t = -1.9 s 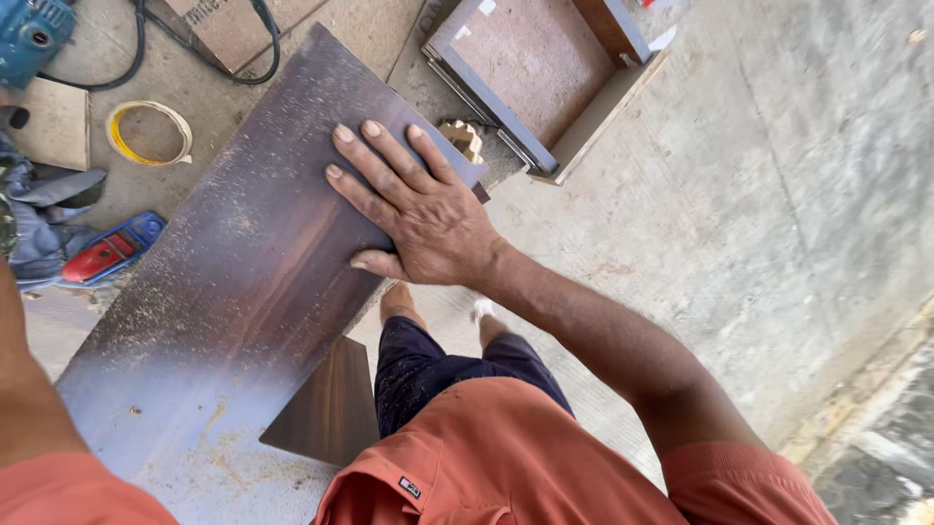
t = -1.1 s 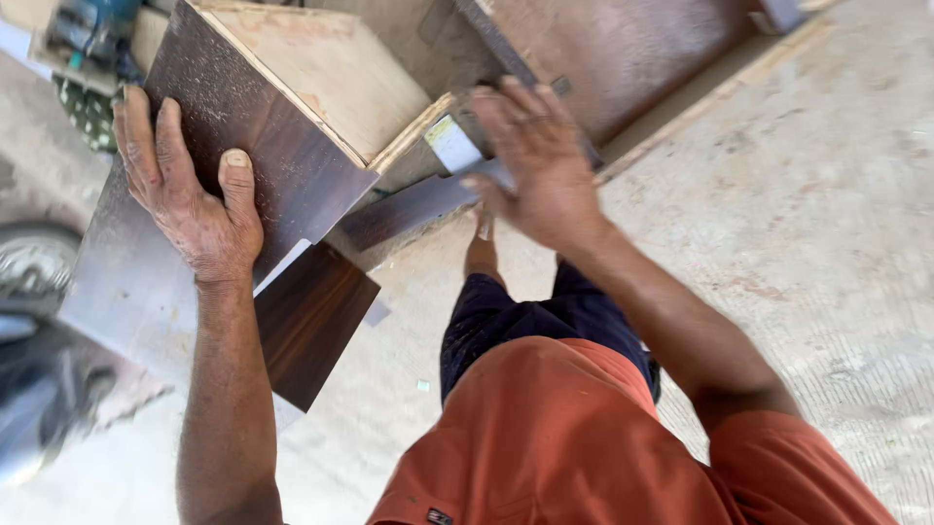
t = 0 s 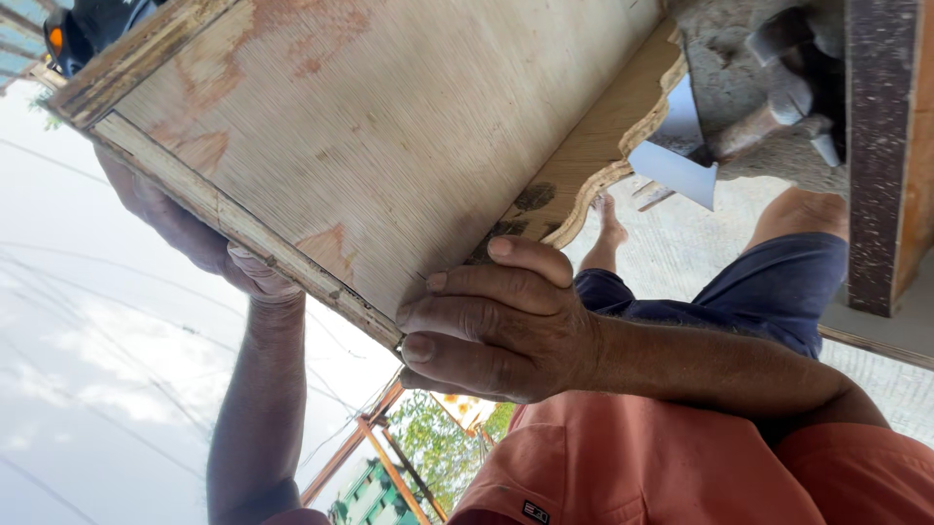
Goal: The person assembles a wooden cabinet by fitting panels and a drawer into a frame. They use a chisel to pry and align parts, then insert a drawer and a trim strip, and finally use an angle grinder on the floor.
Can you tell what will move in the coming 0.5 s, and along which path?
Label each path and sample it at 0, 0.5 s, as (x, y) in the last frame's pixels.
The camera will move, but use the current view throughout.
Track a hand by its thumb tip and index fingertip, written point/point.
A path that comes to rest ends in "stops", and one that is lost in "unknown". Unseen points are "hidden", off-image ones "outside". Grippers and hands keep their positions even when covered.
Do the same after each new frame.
left hand: (241, 253)/(160, 165) (261, 265)/(195, 188)
right hand: (414, 363)/(418, 355) (413, 371)/(407, 412)

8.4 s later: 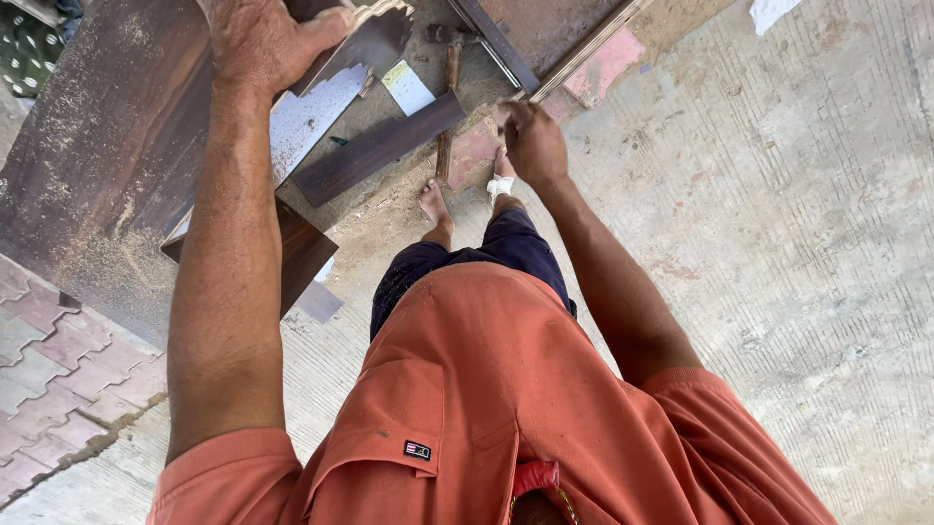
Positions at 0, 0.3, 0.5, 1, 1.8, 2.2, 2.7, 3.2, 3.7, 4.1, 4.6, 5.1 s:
teal-handled flat file (chisel): hidden hidden hidden hidden outside outside outside (542, 16) (399, 143) (385, 182) (352, 175) (367, 202)
right hand: (505, 112)/(497, 96) (546, 157)/(543, 140) (573, 168)/(571, 153) (614, 156)/(612, 143) outside outside outside (549, 110)/(544, 56) (445, 236)/(433, 170) (396, 207)/(347, 168) (344, 219)/(320, 182) (329, 217)/(356, 191)

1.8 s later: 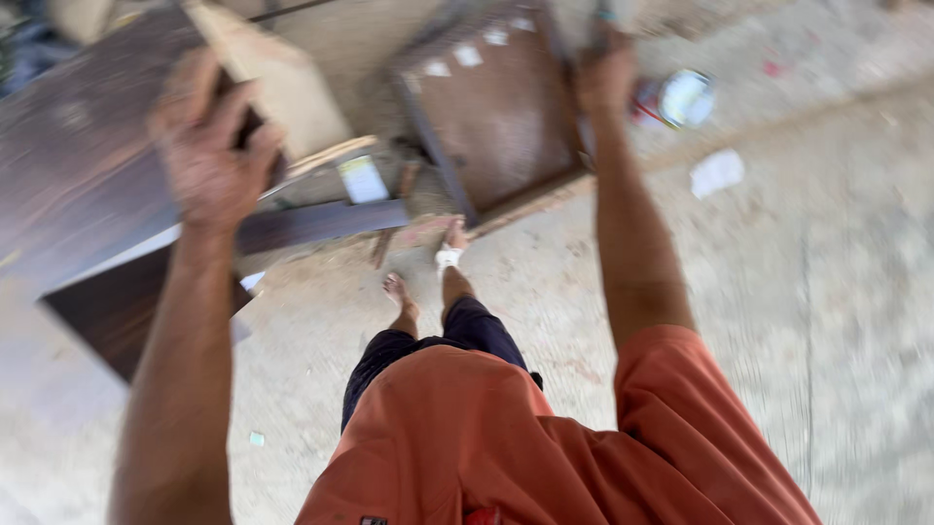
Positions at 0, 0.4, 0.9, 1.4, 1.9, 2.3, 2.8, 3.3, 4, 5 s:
teal-handled flat file (chisel): (603, 17) (610, 11) (620, 27) (483, 184) (324, 255) (292, 298) (265, 278) (271, 308) (270, 302) (279, 304)
left hand: (281, 127)/(256, 88) (242, 105)/(244, 78) (304, 126)/(255, 68) (282, 144)/(244, 91) (344, 294)/(339, 253) (292, 319)/(299, 283) (294, 324)/(270, 316) (285, 362)/(261, 313) (279, 364)/(248, 314) (292, 375)/(260, 333)
right hand: (575, 41)/(602, 7) (597, 45)/outside (591, 70)/(619, 22) (474, 257)/(480, 213) (346, 343)/(349, 287) (288, 336)/(252, 288) (241, 322)/(228, 283) (226, 318)/(263, 296) (223, 316)/(261, 290) (283, 269)/(289, 154)

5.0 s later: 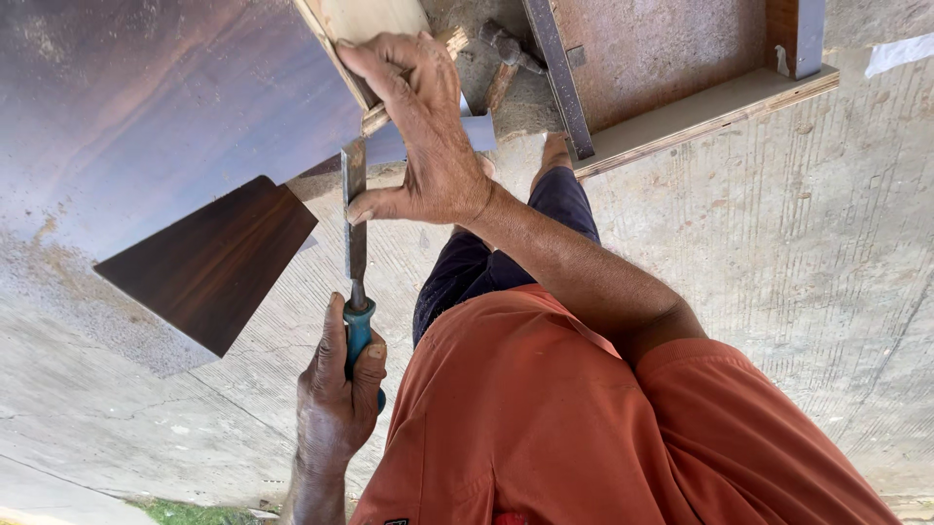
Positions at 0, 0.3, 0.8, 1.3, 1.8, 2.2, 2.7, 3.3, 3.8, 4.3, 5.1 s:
teal-handled flat file (chisel): (358, 277) (357, 273) (357, 276) (341, 288) (346, 279) (351, 279) (357, 278) (363, 288) (347, 291) (297, 307) (212, 326)
left hand: (376, 346)/(337, 297) (378, 345)/(338, 299) (373, 351)/(332, 301) (353, 363)/(312, 308) (361, 357)/(321, 309) (370, 356)/(328, 307) (377, 353)/(336, 307) (385, 358)/(344, 314) (364, 376)/(320, 319) (288, 415)/(252, 341) (142, 474)/(109, 371)
right hand: (358, 232)/(352, 65) (366, 237)/(355, 68) (374, 238)/(355, 75) (364, 234)/(344, 74) (360, 228)/(343, 69) (363, 229)/(346, 69) (370, 228)/(347, 79) (378, 235)/(351, 83) (370, 225)/(350, 84) (342, 220)/(331, 88) (325, 205)/(315, 92)

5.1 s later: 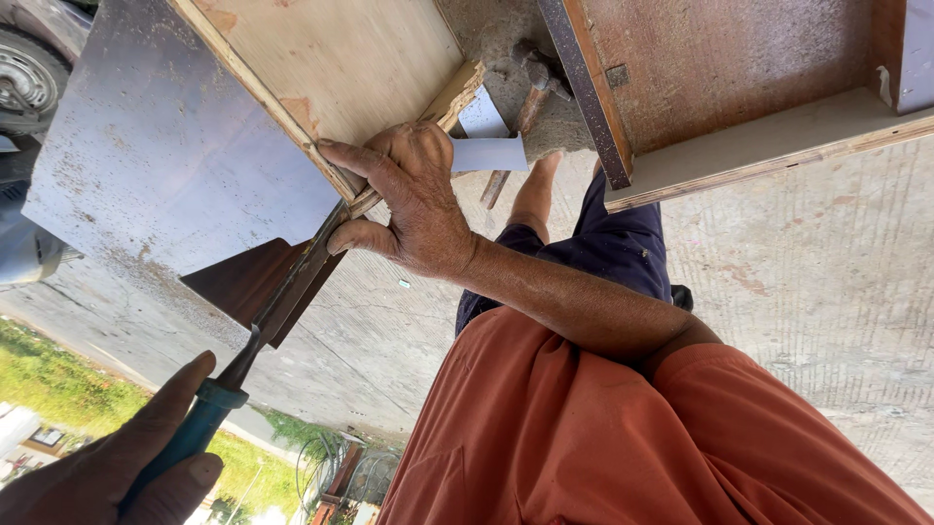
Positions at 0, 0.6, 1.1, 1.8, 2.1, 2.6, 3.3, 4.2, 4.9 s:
teal-handled flat file (chisel): (248, 350) (241, 317) (427, 294) (406, 280) (407, 279) (409, 271) (419, 289) (410, 318) (420, 277)
left hand: (204, 454)/(188, 367) (197, 406)/(185, 311) (434, 322)/(418, 288) (434, 290)/(414, 259) (435, 288)/(414, 258) (440, 280)/(417, 249) (456, 289)/(433, 264) (440, 315)/(424, 296) (446, 305)/(433, 275)
right hand: (335, 255)/(329, 150) (356, 222)/(335, 123) (387, 124)/(365, 61) (345, 109)/(347, 29) (359, 77)/outside (388, 40)/outside (200, 78)/outside unknown

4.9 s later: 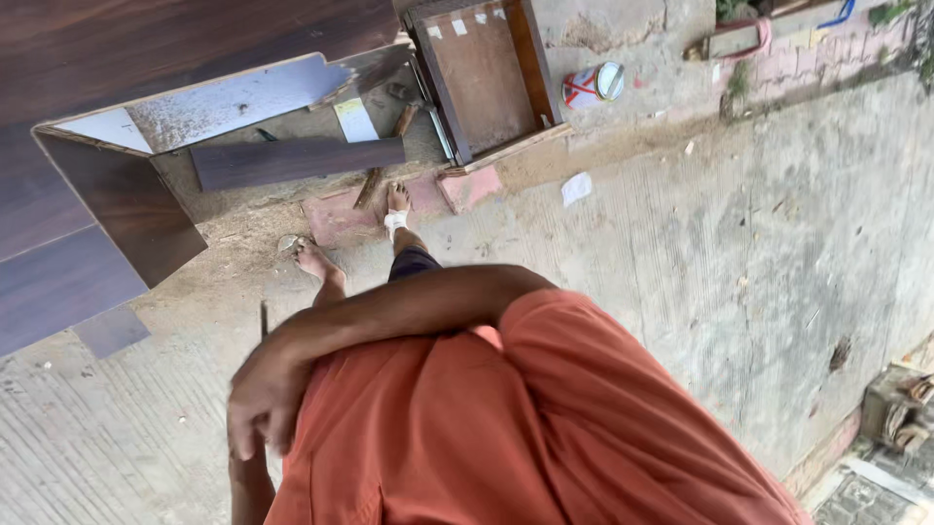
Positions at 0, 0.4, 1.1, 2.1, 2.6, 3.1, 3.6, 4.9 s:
teal-handled flat file (chisel): (264, 324) (295, 235) (342, 108) (322, 117) stops
wooden drawer with metal slides: (485, 80) (485, 80) (490, 66) outside (535, 123) (528, 214) (605, 222) (707, 207)
left hand: (289, 371)/(259, 349) (305, 269)/(272, 238) (346, 123)/(288, 103) (418, 161)/(402, 153) (420, 196)/(411, 178) (466, 320)/(438, 278) (522, 312)/(508, 271) (747, 171)/(719, 152)
right hand: (270, 447)/(225, 437) (440, 216)/(444, 178) (497, 160)/(487, 152) outside (609, 106)/(578, 102) (605, 174)/(580, 173) (656, 176)/(631, 178) (705, 173)/(678, 172)

